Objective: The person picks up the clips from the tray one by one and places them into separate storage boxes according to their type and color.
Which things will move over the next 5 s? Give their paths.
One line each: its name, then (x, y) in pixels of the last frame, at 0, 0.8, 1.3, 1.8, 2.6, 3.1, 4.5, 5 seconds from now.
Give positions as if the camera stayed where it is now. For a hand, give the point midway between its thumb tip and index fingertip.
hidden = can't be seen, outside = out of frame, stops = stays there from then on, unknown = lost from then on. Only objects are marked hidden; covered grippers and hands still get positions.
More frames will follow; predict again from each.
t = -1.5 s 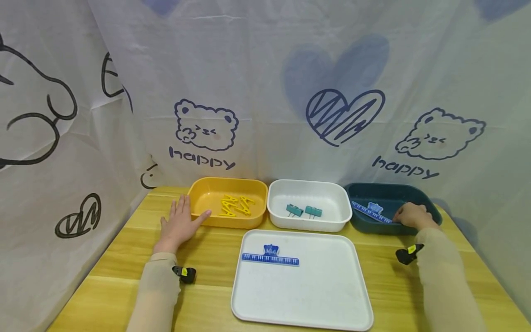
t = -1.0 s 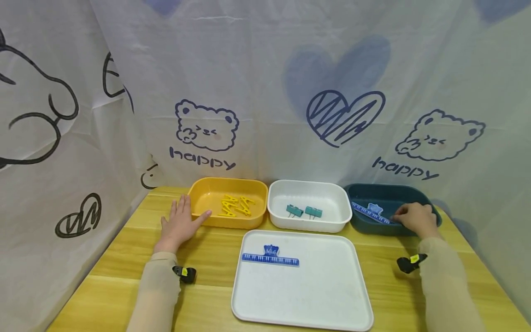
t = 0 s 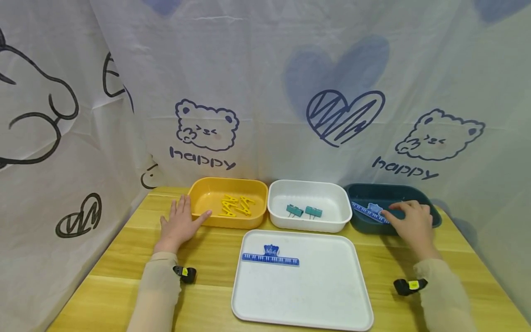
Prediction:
right hand: (379, 209) (360, 211) (340, 217) (321, 225) (297, 251) (292, 255) (295, 260) (296, 252)

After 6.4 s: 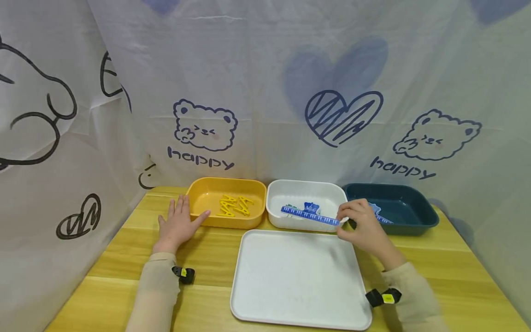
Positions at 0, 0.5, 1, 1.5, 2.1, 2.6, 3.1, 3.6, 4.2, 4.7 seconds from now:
blue piano-key music clip: (310, 215) (337, 200) (362, 193) (385, 193) (400, 199) (400, 208) (397, 209) (393, 208) (387, 210) (386, 210)
right hand: (332, 223) (356, 212) (379, 208) (398, 210) (409, 216) (409, 220) (406, 219) (406, 218) (400, 218) unknown

